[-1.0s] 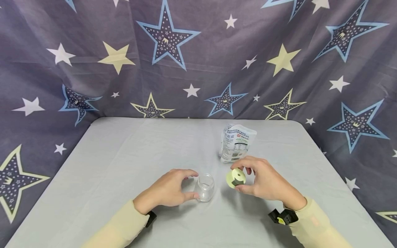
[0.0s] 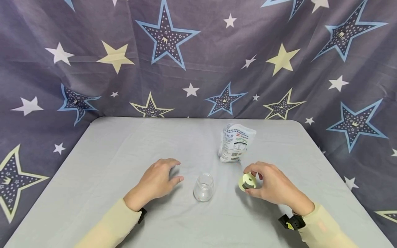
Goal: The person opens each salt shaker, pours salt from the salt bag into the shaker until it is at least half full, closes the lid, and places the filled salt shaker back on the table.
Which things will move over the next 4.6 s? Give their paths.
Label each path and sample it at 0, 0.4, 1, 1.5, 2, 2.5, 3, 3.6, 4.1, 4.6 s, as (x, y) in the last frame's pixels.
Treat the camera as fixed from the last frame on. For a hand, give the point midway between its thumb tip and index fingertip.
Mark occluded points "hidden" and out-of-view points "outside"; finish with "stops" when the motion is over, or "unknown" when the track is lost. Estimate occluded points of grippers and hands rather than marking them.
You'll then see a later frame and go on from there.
light green shaker lid: (247, 183) (251, 185) (253, 190) stops
left hand: (177, 170) (174, 169) (173, 169) (175, 168) (179, 164) (183, 161) (189, 156) (197, 148) (205, 141) (213, 136)
right hand: (239, 183) (243, 185) (246, 191) (245, 193) (242, 184) (243, 176) (243, 172) (243, 168) (243, 165) (242, 163)

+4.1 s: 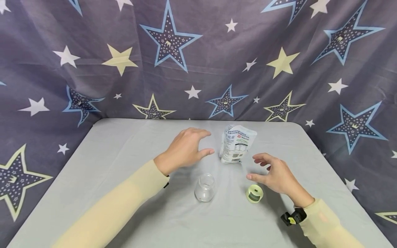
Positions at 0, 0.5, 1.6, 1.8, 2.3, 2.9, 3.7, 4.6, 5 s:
left hand: (207, 141) (214, 137) (228, 129) (230, 129) (233, 129) (234, 129) (235, 131) (230, 123) (224, 125)
right hand: (244, 166) (243, 163) (239, 156) (237, 156) (233, 157) (231, 158) (233, 158) (238, 154) (241, 154)

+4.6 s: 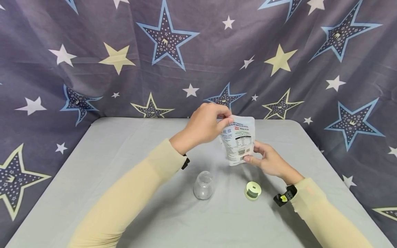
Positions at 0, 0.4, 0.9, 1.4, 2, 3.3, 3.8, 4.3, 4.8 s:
white printed salt bag: (238, 141) (237, 141) (237, 144) (237, 146) (236, 148) (235, 155) (235, 157) stops
left hand: (227, 121) (222, 123) (217, 128) (214, 132) (209, 138) (205, 150) (204, 155) (203, 158) (201, 160)
right hand: (236, 152) (239, 152) (241, 155) (245, 155) (246, 155) (249, 156) stops

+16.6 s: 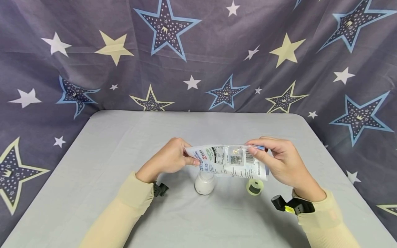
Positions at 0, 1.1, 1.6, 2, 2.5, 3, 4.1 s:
right hand: (242, 149) (241, 149) (239, 148) (239, 149) (242, 149) (245, 151) (249, 159)

